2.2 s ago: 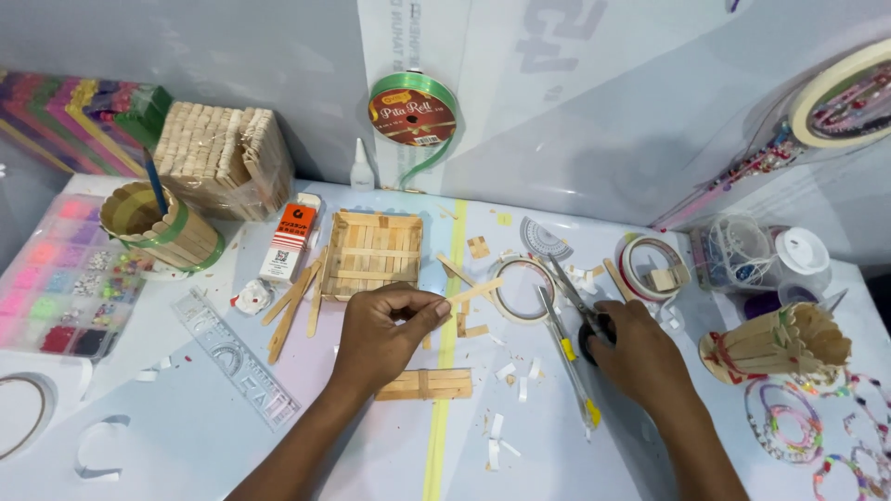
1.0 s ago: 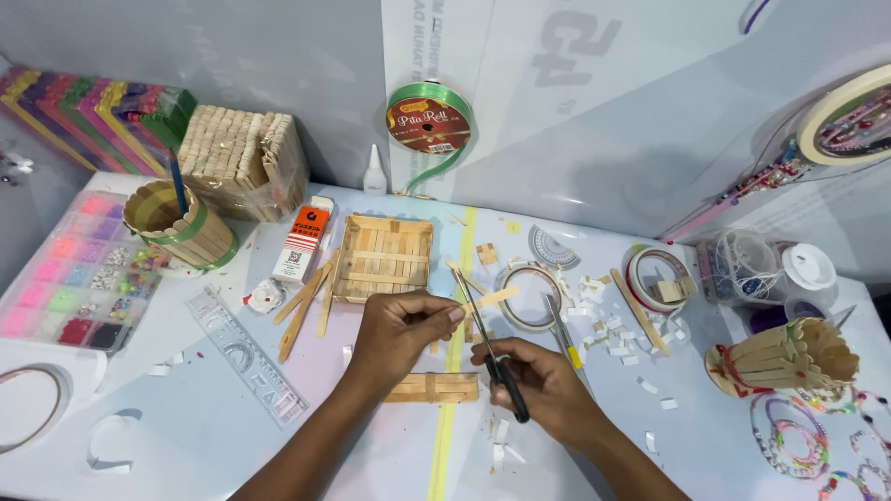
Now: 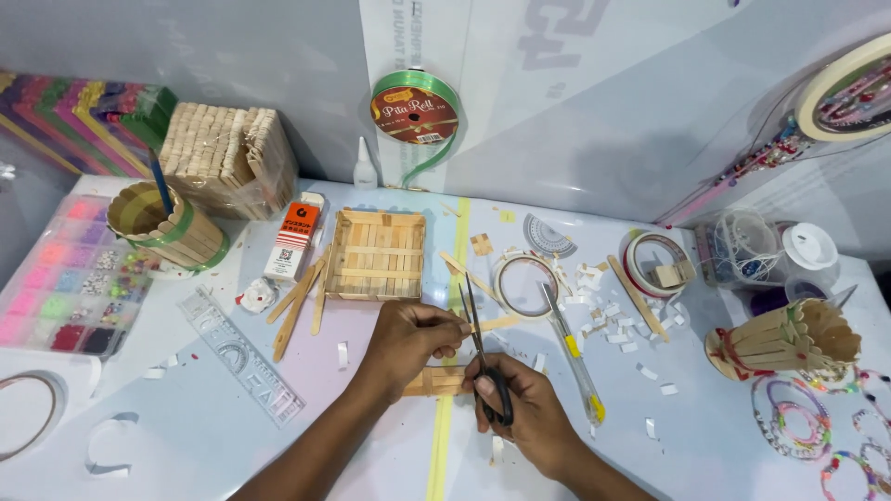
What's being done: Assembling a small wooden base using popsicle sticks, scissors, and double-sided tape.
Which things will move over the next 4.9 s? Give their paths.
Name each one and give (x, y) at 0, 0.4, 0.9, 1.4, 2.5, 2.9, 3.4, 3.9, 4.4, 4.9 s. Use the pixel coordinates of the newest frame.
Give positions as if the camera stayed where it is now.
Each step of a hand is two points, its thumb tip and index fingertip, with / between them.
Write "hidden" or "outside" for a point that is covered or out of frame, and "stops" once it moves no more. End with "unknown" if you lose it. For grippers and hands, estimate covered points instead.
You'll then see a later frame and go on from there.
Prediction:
black-handled scissors: (482, 359) (483, 361) (479, 366) (586, 291) (590, 304) stops
white double-sided tape roll: (526, 285) (526, 285) (526, 285) (526, 285) (527, 282) (527, 271) (540, 279) (511, 293) (503, 299) (530, 318)
wooden popsicle stick: (483, 326) (483, 328) (460, 330) (462, 309) hidden hidden hidden hidden hidden hidden
left hand: (466, 332)/(469, 330) (465, 333)/(468, 336) (454, 336)/(461, 338) (457, 312)/(459, 306) (463, 329)/(468, 321) (460, 326)/(468, 317) (457, 321)/(469, 312) (453, 333)/(470, 317) (452, 327)/(467, 315) (491, 339)/(494, 325)
right hand: (478, 378)/(466, 381) (474, 382)/(467, 385) (470, 389)/(462, 389) (578, 322)/(590, 297) (540, 315)/(527, 305) (540, 302)/(538, 291) (528, 315)/(529, 305) (501, 335)/(503, 325) (493, 340)/(495, 334) (526, 357)/(530, 345)

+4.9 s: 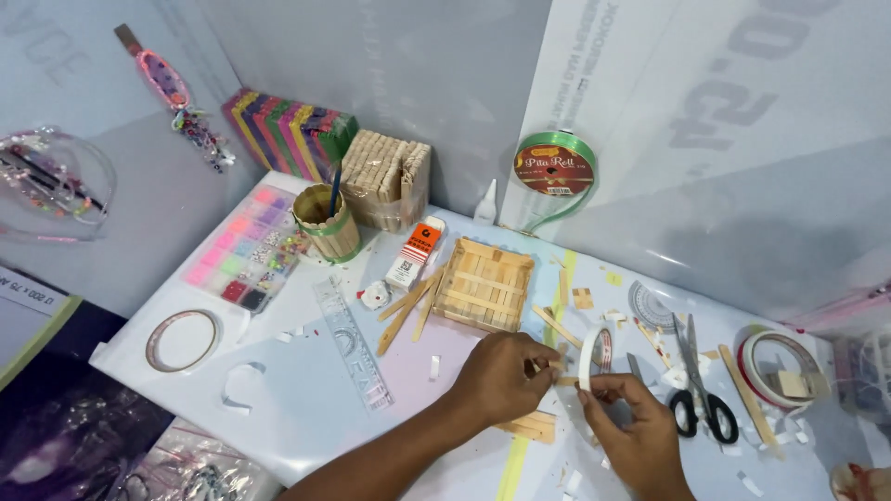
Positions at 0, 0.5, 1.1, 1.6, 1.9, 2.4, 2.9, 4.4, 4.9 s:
white double-sided tape roll: (594, 360) (594, 339) (579, 363) (583, 396) (582, 387) (561, 361) (579, 365) (595, 379) (589, 386)
wooden popsicle stick: hidden (545, 363) (564, 423) (548, 439) (548, 410) hidden hidden hidden hidden
left hand: (556, 372)/(560, 359) (543, 365)/(548, 364) (562, 418)/(567, 417) (550, 429)/(554, 430) (549, 399)/(553, 401) (516, 352)/(524, 344) (554, 380)/(570, 354) (548, 361)/(547, 338) (555, 365)/(558, 349)
right hand: (586, 398)/(590, 388) (563, 372)/(570, 367) (582, 370)/(579, 372) (609, 388)/(591, 366) (593, 388)/(580, 364) (555, 365)/(555, 340) (574, 381)/(569, 364) (582, 372)/(587, 357) (567, 377)/(576, 365)

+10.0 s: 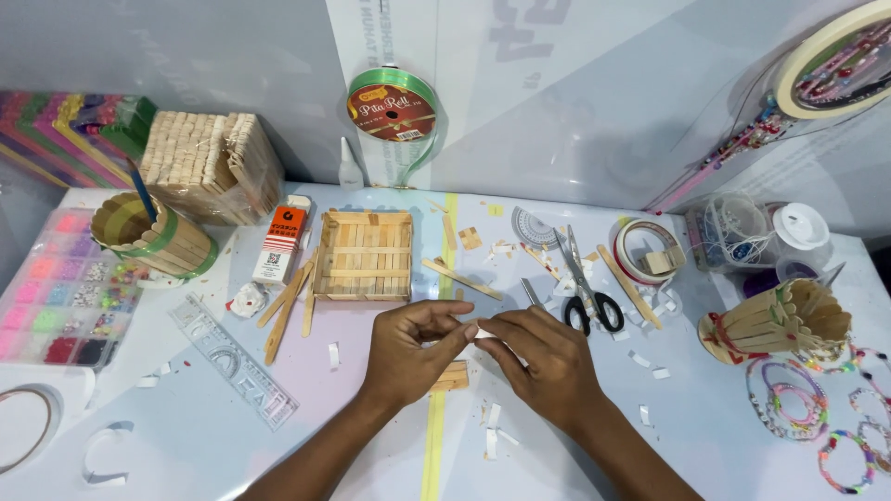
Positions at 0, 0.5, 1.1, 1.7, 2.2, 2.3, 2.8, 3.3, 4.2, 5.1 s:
white double-sided tape roll: (500, 342) (500, 342) (499, 344) (493, 352) (497, 377) (496, 382) (524, 386) (519, 358) (479, 344) (482, 342)
wooden popsicle stick: hidden hidden hidden hidden hidden hidden (458, 321) (446, 306) (437, 301) (433, 301)
left hand: (474, 328)/(472, 310) (474, 327)/(468, 306) (474, 330)/(474, 308) (462, 324)/(470, 303) (476, 346)/(484, 322) (478, 345)/(486, 327) (465, 326)/(463, 343) (453, 308)/(461, 320) (445, 302)/(450, 321) (445, 300)/(452, 314)
right hand: (478, 339)/(481, 324) (479, 337)/(482, 322) (478, 340)/(479, 326) (505, 333)/(492, 319) (502, 342)/(488, 331) (499, 345)/(486, 334) (496, 345)/(479, 338) (523, 308)/(484, 324) (490, 316)/(480, 309) (516, 308)/(509, 298)

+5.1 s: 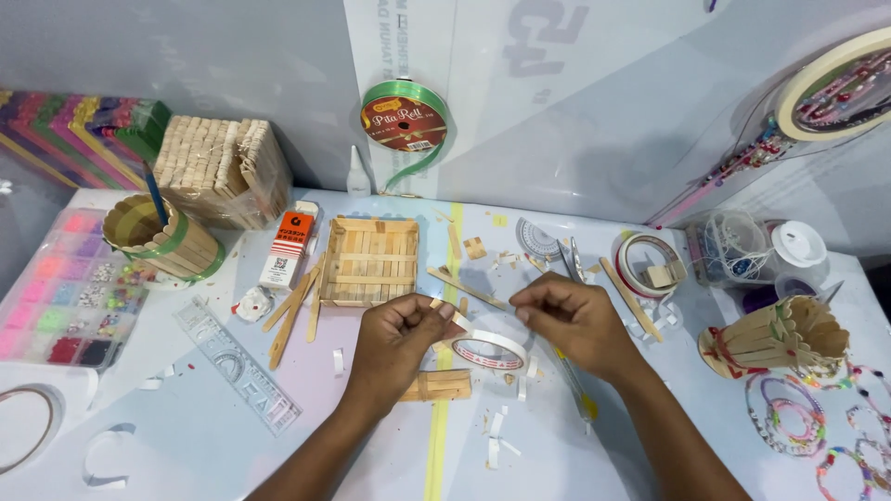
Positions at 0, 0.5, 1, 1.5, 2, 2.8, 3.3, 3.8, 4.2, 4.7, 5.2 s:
short popsicle stick piece: (511, 305) (519, 311) (504, 322) (499, 321) (471, 326) (470, 326) stops
left hand: (453, 307)/(459, 321) (450, 309)/(456, 318) (449, 310)/(455, 318) (448, 309)/(454, 317) (451, 311)/(455, 324) (451, 310)/(454, 326) (450, 309)/(456, 323) (451, 311)/(455, 323) (464, 326)/(459, 314) (459, 321)/(452, 293) (459, 322)/(453, 288)
right hand: (522, 316)/(515, 307) (528, 318)/(522, 312) (504, 341)/(504, 324) (504, 337)/(502, 306) (472, 337)/(479, 322) (472, 337)/(477, 320) (469, 337)/(476, 322) (470, 336)/(474, 322) (466, 339)/(472, 327) stops

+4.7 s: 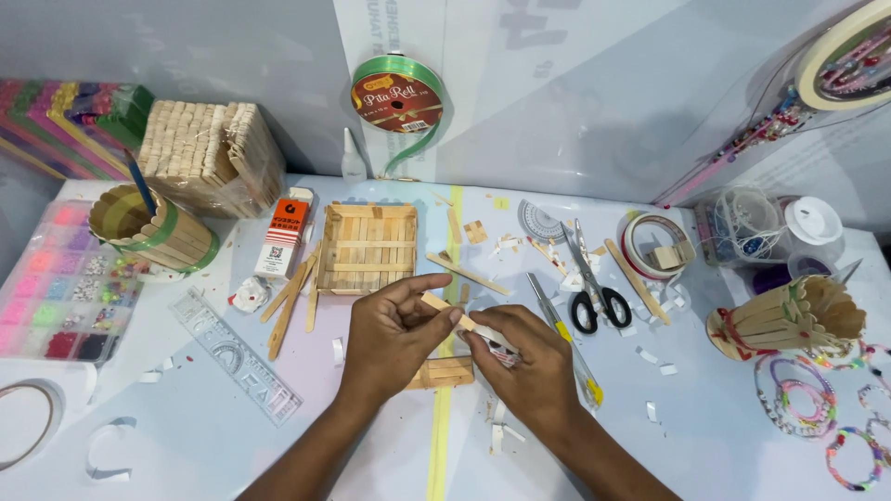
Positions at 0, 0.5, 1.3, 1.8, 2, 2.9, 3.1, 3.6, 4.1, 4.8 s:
white double-sided tape roll: (497, 344) (497, 345) (497, 343) (499, 343) (499, 343) (502, 342) (506, 340) (500, 334) (477, 340) (484, 353)
wooden popsicle stick: (436, 302) (438, 300) (437, 304) (433, 305) (430, 307) (442, 310) (439, 302) (410, 285) (404, 275) (418, 284)
short popsicle stick piece: (465, 321) (467, 321) (464, 318) (469, 321) (468, 322) (469, 323) (475, 318) (437, 297) (428, 291) (438, 301)
left hand: (459, 311)/(452, 282) (459, 312)/(453, 276) (471, 318)/(453, 270) (459, 310)/(447, 282) (457, 311)/(443, 290) (445, 301)/(434, 279) (463, 311)/(448, 274) (448, 294)/(449, 318) (439, 290)/(439, 312) (448, 307)/(451, 323)
right hand: (470, 333)/(473, 315) (469, 333)/(473, 314) (476, 328)/(475, 314) (476, 328)/(477, 312) (475, 329)/(476, 313) (477, 329)/(480, 314) (481, 326)/(484, 310) (481, 333)/(487, 305) (493, 357)/(492, 335) (467, 311)/(458, 307)

